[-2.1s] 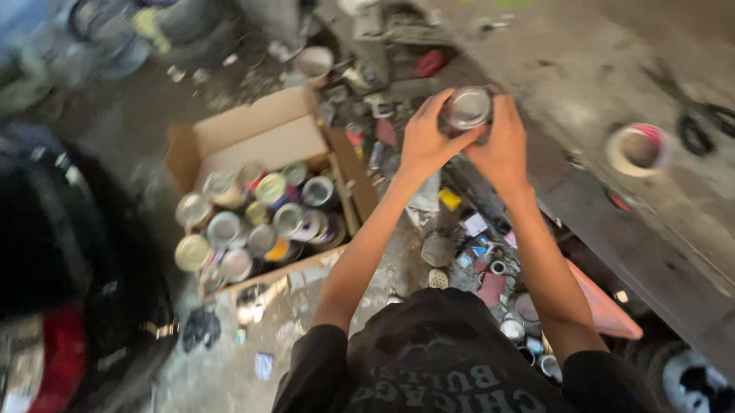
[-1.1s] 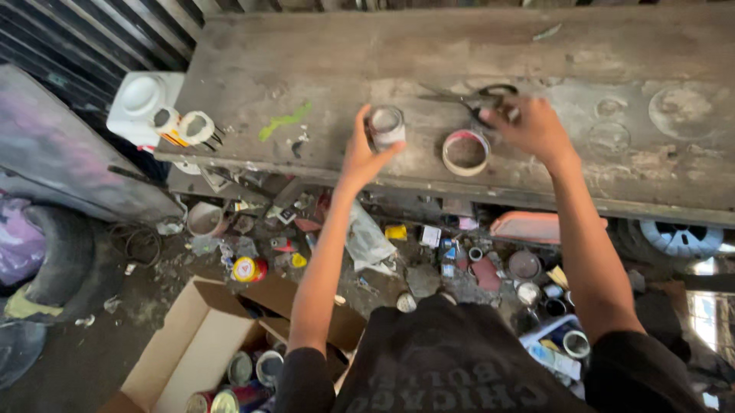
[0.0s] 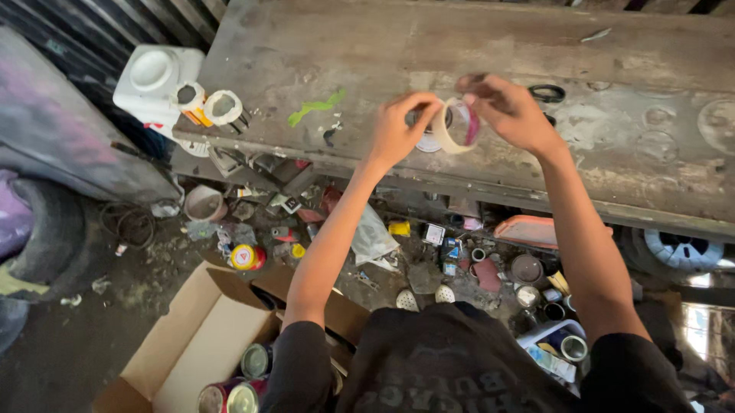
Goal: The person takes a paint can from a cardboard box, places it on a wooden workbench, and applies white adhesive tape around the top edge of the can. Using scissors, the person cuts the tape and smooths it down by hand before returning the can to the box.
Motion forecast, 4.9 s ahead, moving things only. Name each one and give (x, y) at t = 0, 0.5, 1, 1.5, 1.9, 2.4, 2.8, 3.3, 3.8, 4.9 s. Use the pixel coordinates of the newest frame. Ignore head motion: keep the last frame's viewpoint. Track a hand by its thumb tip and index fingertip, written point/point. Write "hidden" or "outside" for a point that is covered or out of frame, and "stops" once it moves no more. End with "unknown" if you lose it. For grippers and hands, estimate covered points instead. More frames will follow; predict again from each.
small paint can with white and purple label: (427, 135) (427, 135) (427, 135) (427, 135) (427, 135) (427, 135) (427, 135) (431, 137) (429, 130) (444, 122)
roll of white tape: (456, 125) (454, 80) (459, 93) (462, 85) (461, 92) (460, 97) (462, 100) (459, 102) (468, 108) (477, 153)
left hand: (436, 105)/(438, 98) (420, 75)/(416, 74) (405, 90)/(402, 91) (404, 99)/(400, 97) (405, 110)/(402, 105) (410, 109)/(406, 105) (411, 115)/(408, 106) (433, 152)/(419, 108) (433, 143)/(416, 113) (450, 145)/(417, 98)
right hand: (467, 108)/(465, 97) (453, 100)/(463, 86) (460, 101)/(468, 89) (461, 106)/(466, 92) (464, 112)/(472, 99) (457, 114)/(469, 107) (455, 115)/(464, 109) (452, 119)/(458, 110) (468, 124)/(477, 120) (465, 160)/(476, 154)

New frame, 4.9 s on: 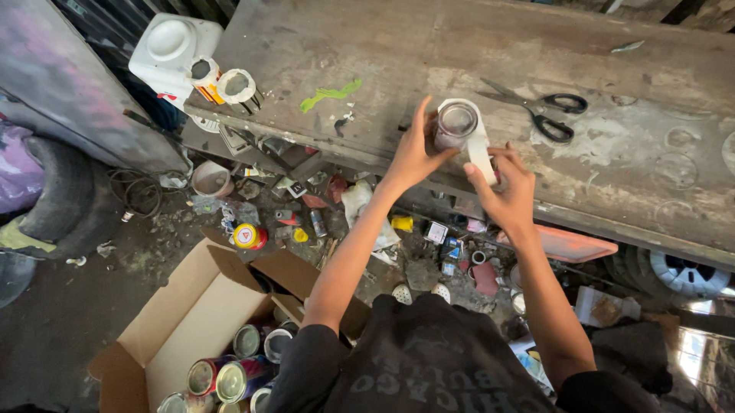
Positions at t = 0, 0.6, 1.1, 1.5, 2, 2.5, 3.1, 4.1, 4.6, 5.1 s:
small paint can with white and purple label: (455, 126) (451, 115) (447, 113) (448, 106) (445, 103) (447, 93) (445, 89) (428, 114) stops
roll of white tape: (483, 162) (465, 152) (476, 141) (463, 145) (472, 142) (443, 135) (423, 122) (421, 142) (420, 145) (415, 144)
black-handled scissors: (536, 108) (536, 108) (536, 108) (536, 108) (536, 108) (536, 108) (536, 108) (526, 107) (555, 108) (576, 31)
left hand: (458, 150)/(429, 99) (467, 137)/(433, 109) (455, 140)/(439, 105) (462, 127)/(433, 109) (462, 120)/(430, 101) (464, 112)/(426, 92) (464, 112)/(422, 87) (408, 129)/(416, 124) (406, 131)/(413, 122) (400, 126)/(411, 123)
right hand: (471, 167)/(482, 162) (449, 171)/(460, 166) (464, 155)/(471, 157) (448, 160)/(461, 158) (462, 156)/(467, 156) (433, 157)/(438, 152) (411, 143)/(417, 138) (549, 123)/(558, 108) (577, 132)/(592, 110) (615, 65)/(622, 18)

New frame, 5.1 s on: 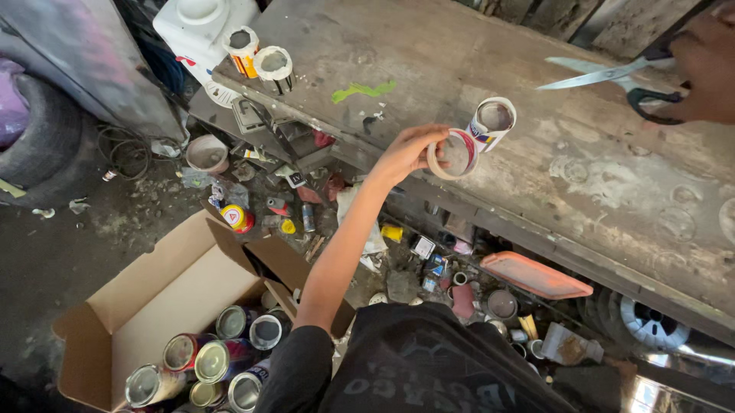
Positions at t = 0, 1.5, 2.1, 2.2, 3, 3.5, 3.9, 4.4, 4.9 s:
small paint can with white and purple label: (491, 123) (491, 123) (491, 123) (491, 123) (491, 123) (491, 123) (477, 140) (496, 148) (502, 151)
roll of white tape: (452, 154) (449, 151) (449, 152) (449, 152) (432, 156) (432, 181) (445, 189) (445, 189) (415, 130)
black-handled scissors: (626, 76) (504, 108) (501, 115) (501, 115) (489, 116) (494, 113) (492, 108) (499, 113) (560, 120)
left hand: (441, 134)/(450, 133) (442, 130)/(452, 128) (443, 132)/(452, 130) (442, 131)/(453, 128) (425, 134)/(439, 130) (458, 160)/(452, 156) (481, 166)/(461, 145) (483, 174)/(453, 134) (428, 101)/(418, 109)
right hand: (654, 115)/(670, 72) (538, 118)/(543, 95) (530, 106)/(532, 92) (529, 106)/(531, 93) (517, 143)/(520, 96) (517, 148)/(528, 94) (521, 134)/(542, 92) (518, 137)/(540, 103) (562, 142)/(585, 120)

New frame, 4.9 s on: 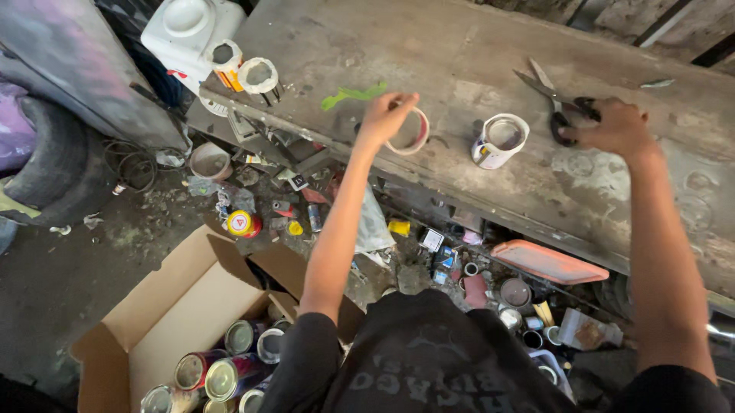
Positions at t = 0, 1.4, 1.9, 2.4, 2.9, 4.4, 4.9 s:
left hand: (416, 98)/(408, 106) (484, 144)/(483, 136) (477, 137)/(475, 134) (493, 152)/(489, 120) (489, 143)/(491, 115) (491, 146)/(497, 124) (490, 142)/(493, 102)
right hand: (561, 127)/(585, 100) (488, 157)/(512, 135) (496, 164)/(504, 129) (499, 166)/(505, 129) (500, 161)/(513, 124) (501, 157)/(519, 126) (497, 155)/(522, 116)

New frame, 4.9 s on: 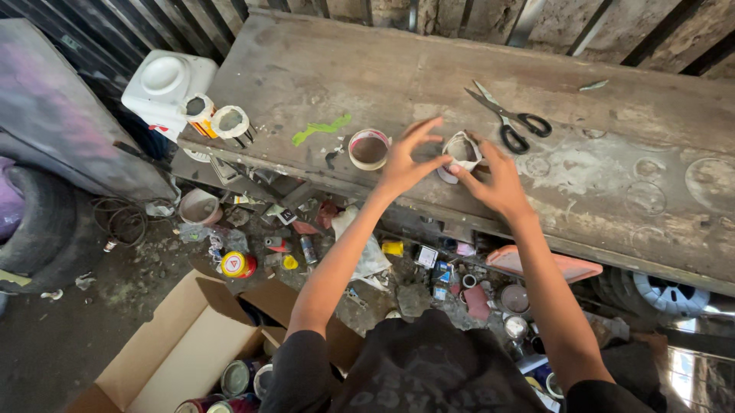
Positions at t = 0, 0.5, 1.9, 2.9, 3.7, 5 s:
small paint can with white and purple label: (458, 156) (458, 160) (454, 161) (454, 164) (455, 170) (255, 147)
left hand: (446, 160)/(443, 125) (448, 161)/(457, 134) (454, 156)/(442, 137) (444, 175)/(453, 165) (453, 181)/(446, 163) (257, 162)/(238, 154)
right hand: (453, 171)/(470, 133) (457, 168)/(466, 136) (468, 163)/(469, 149) (470, 149)/(471, 142) (471, 171)/(473, 163) (261, 161)/(265, 138)

